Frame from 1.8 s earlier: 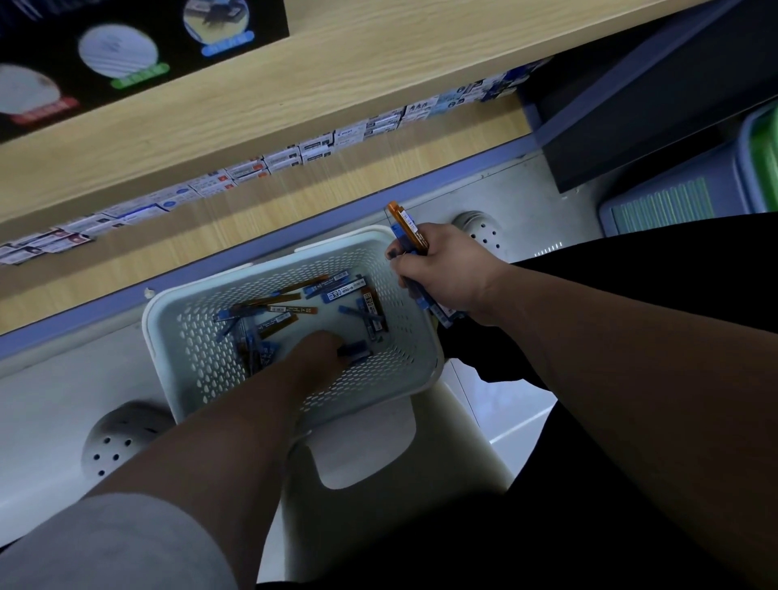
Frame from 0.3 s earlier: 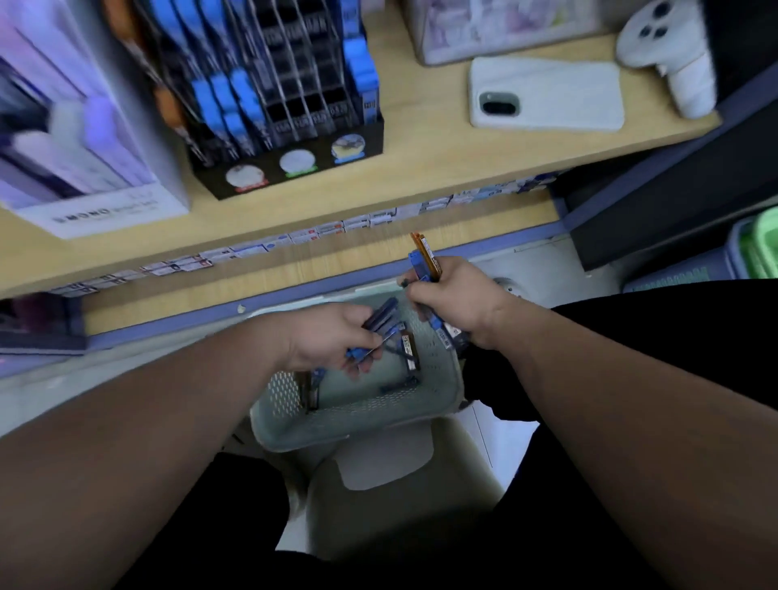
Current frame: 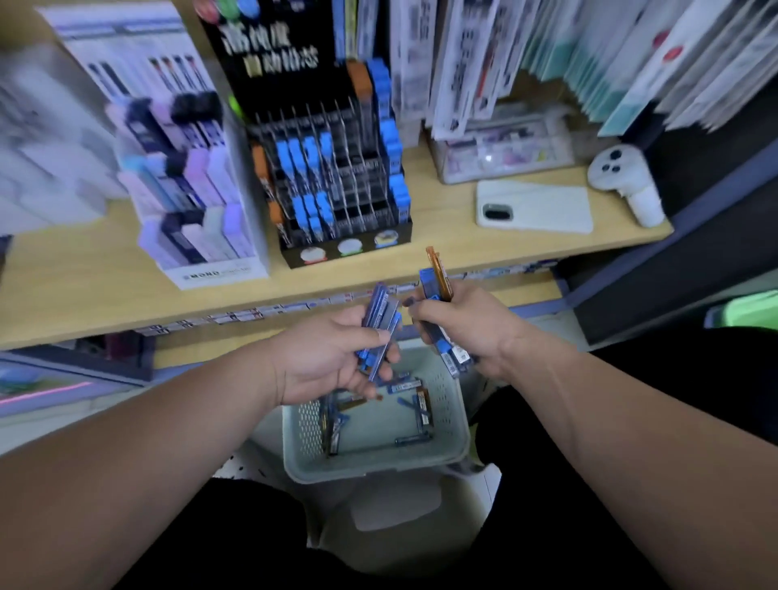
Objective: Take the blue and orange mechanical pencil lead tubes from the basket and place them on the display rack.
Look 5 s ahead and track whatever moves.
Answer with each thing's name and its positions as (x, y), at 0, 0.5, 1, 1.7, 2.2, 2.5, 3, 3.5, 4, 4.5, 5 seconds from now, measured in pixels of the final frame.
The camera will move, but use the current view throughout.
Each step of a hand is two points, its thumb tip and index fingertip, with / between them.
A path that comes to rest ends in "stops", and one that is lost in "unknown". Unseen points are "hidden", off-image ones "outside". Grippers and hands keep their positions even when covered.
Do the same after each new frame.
bunch of blue and orange lead tubes: (441, 310) (396, 251) (367, 225) (373, 217) (366, 212) (377, 189) (364, 134) (342, 136) (365, 159) (375, 192) (360, 206)
bunch of mostly blue lead tubes: (378, 331) (327, 253) (299, 225) (292, 222) (279, 217) (283, 216) (266, 214) (265, 214) (266, 215) (268, 210) (260, 199)
blue lead tube: hidden hidden hidden hidden (321, 209) (332, 208) (329, 152) (325, 159) hidden hidden hidden
blue lead tube: hidden hidden hidden hidden hidden hidden hidden hidden (307, 202) (322, 199) (314, 199)
left hand: (392, 338)/(404, 328) (349, 250)/(361, 245) (316, 224)/(330, 228) (324, 222)/(309, 219) (322, 222)/(288, 227) (318, 217)/(295, 224) (300, 209)/(291, 192) (301, 213)/(299, 197) (304, 215)/(308, 202) (307, 213)/(318, 199) (293, 194)/(319, 190)
right hand: (410, 310)/(415, 322) (348, 237)/(343, 241) (323, 210)/(320, 205) (336, 203)/(332, 192) (322, 196)/(329, 201) (339, 178)/(341, 179) (329, 128)/(334, 122) (327, 155)/(333, 147) (323, 152)/(330, 144) (333, 186)/(333, 186) (318, 206)/(316, 191)

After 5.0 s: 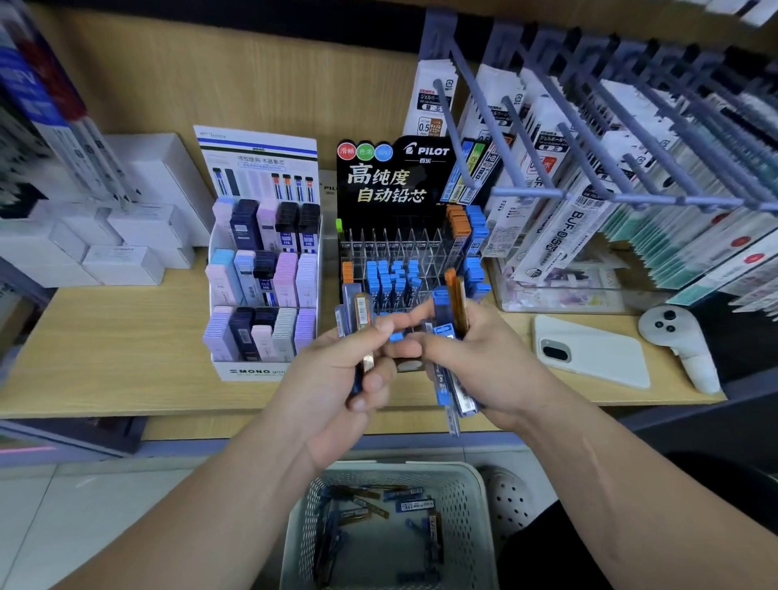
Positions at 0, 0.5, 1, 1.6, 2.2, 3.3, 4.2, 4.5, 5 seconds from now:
bunch of blue and orange lead tubes: (451, 347) (462, 345) (454, 346) (463, 269) (471, 277) (463, 309) (438, 268) (435, 275) (445, 280)
bunch of mostly blue lead tubes: (356, 328) (367, 329) (373, 330) (353, 325) (344, 321) (366, 312) (346, 313) stops
blue lead tube: (407, 333) (414, 334) (414, 338) (416, 280) (424, 281) hidden hidden hidden hidden
blue lead tube: hidden hidden hidden hidden hidden (402, 331) (377, 332) (378, 332) (384, 329)
left hand: (395, 332)/(416, 328) (402, 335)/(407, 347) (404, 345)/(400, 350) (383, 326)/(384, 321) (373, 326)/(379, 319) (389, 310)/(393, 315) (369, 317)/(372, 317) (372, 318)/(373, 316) (377, 309)/(381, 317)
right hand: (407, 338)/(406, 322) (420, 332)/(425, 328) (413, 335)/(418, 332) (428, 257)/(436, 259) (435, 257)/(442, 259) (413, 301)/(421, 298) (424, 276)/(430, 282) (421, 284)/(425, 285) (415, 275)/(425, 276)

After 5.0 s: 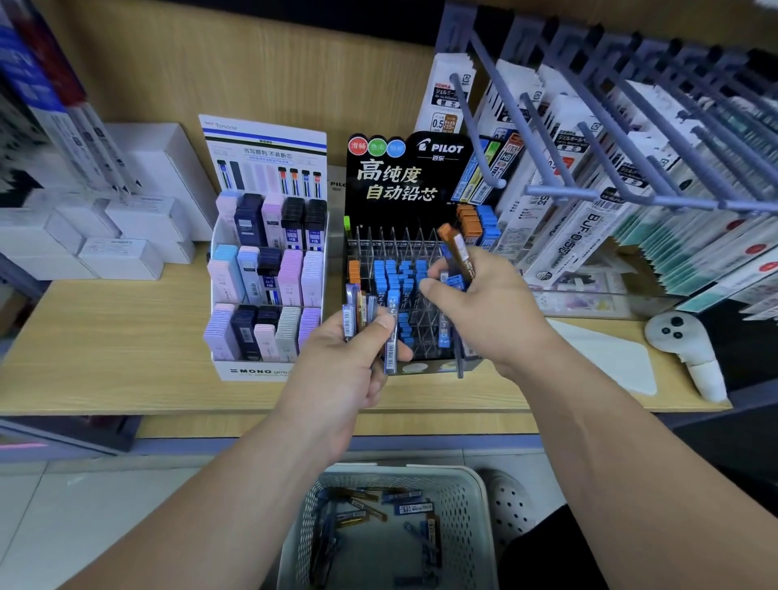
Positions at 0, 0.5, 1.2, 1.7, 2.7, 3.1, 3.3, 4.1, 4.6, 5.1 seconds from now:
bunch of blue and orange lead tubes: (455, 282) (464, 327) (465, 260) (451, 273) (511, 325) (491, 353) (481, 357) (514, 341) (518, 345) (522, 344)
bunch of mostly blue lead tubes: (359, 315) (379, 328) (355, 317) (365, 324) (381, 322) (342, 304) (360, 271) (392, 249) (417, 296) (424, 307)
blue lead tube: (391, 331) (411, 348) (432, 286) (426, 291) hidden hidden hidden hidden hidden hidden
blue lead tube: hidden hidden hidden hidden (445, 322) (425, 324) (424, 319) (423, 287) hidden hidden
left hand: (386, 311)/(389, 319) (410, 329)/(412, 331) (383, 316)/(386, 323) (393, 331)/(407, 326) (413, 332)/(408, 340) (388, 312)/(390, 315) (399, 283)/(402, 289) (417, 259)/(421, 263) (419, 302)/(405, 319) (418, 314)/(411, 322)
right hand: (425, 276)/(434, 277) (419, 315)/(427, 309) (442, 260)/(446, 258) (428, 282)/(435, 278) (467, 303)/(473, 312) (451, 332)/(455, 341) (443, 340)/(446, 350) (474, 321)/(480, 327) (481, 327)/(480, 334) (484, 323)/(487, 334)

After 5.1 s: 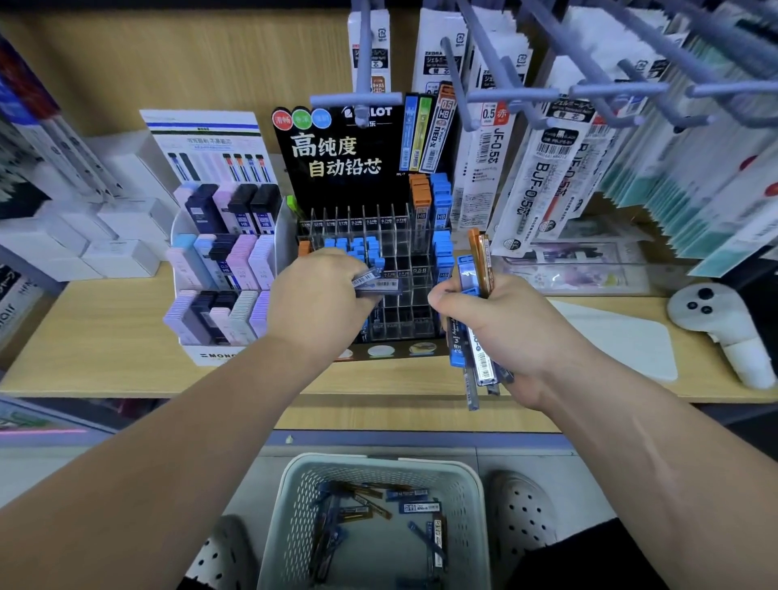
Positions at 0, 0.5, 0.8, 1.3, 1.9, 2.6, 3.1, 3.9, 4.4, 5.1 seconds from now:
bunch of blue and orange lead tubes: (475, 316) (451, 302) (446, 303) (434, 314) (375, 315) (423, 300) (422, 303) (447, 319) (529, 325) (559, 308)
bunch of mostly blue lead tubes: (374, 283) (371, 280) (372, 285) (339, 282) (201, 244) (272, 300) (300, 313) (371, 314) hidden hidden
orange lead tube: hidden hidden (370, 327) (351, 321) (296, 270) (302, 316) hidden hidden hidden hidden
left hand: (374, 293)/(354, 298) (394, 294)/(395, 315) (385, 314)/(399, 330) (359, 308)/(380, 326) (255, 249)/(254, 258) (295, 302)/(289, 320) (300, 317)/(286, 330) (390, 322)/(377, 356) (436, 297)/(435, 315) (432, 296)/(432, 290)
right hand: (431, 295)/(439, 308) (405, 285)/(403, 284) (403, 288)/(402, 288) (384, 300)/(380, 306) (324, 292)/(327, 296) (373, 281)/(378, 281) (373, 288)/(374, 287) (392, 298)/(390, 294) (464, 312)/(462, 303) (505, 279)/(504, 270)

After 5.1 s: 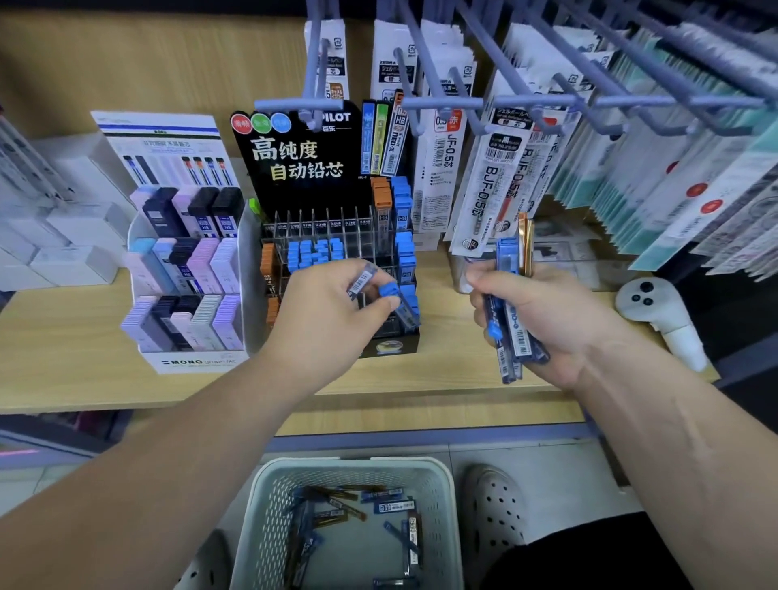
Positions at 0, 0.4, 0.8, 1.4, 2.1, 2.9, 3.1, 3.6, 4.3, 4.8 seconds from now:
bunch of blue and orange lead tubes: (512, 302) (514, 300) (514, 304) (509, 311) (452, 302) (410, 305) (419, 307) (449, 295) (458, 300) (453, 303)
blue lead tube: (400, 305) (379, 291) (390, 302) (391, 316) stops
blue lead tube: (361, 281) (352, 254) (376, 260) (394, 291) (354, 263) (328, 270) (339, 265) (329, 271) (333, 293) hidden
left hand: (394, 294)/(394, 288) (372, 273)/(367, 272) (381, 280)/(378, 277) (385, 302)/(378, 305) (348, 268)/(344, 280) (287, 256)/(293, 263) (297, 250)/(304, 254) (301, 242)/(308, 243) (328, 267)/(333, 276) (339, 284)/(334, 297)
right hand: (461, 276)/(461, 268) (464, 277)/(467, 274) (463, 282)/(466, 279) (458, 292)/(462, 289) (399, 283)/(405, 282) (362, 282)/(365, 287) (372, 282)/(376, 284) (403, 269)/(404, 269) (413, 278)/(414, 276) (407, 282)/(408, 277)

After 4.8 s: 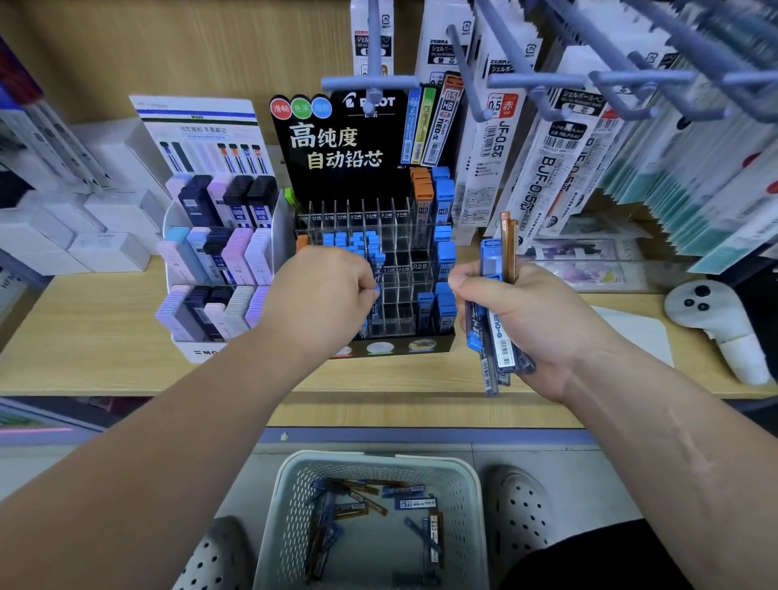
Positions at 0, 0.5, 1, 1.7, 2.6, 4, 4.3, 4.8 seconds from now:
bunch of blue and orange lead tubes: (498, 304) (498, 301) (492, 295) (494, 295) (494, 297) (482, 310) (473, 306) (481, 298)
blue lead tube: (474, 324) (456, 314) (426, 281) (363, 308) (371, 311) hidden hidden hidden
left hand: (374, 280)/(368, 292) (402, 273)/(385, 291) (407, 297)/(416, 286) (351, 276)/(352, 276) (376, 297)/(369, 303) (366, 330)/(318, 306) (390, 304)/(342, 309) (443, 341)/(429, 353)
right hand: (449, 280)/(450, 275) (447, 269)/(460, 272) (435, 269)/(443, 263) (439, 270)/(442, 260) (441, 274)/(445, 267) (430, 286)/(442, 285) (425, 272)/(444, 275) (424, 259)/(442, 272)

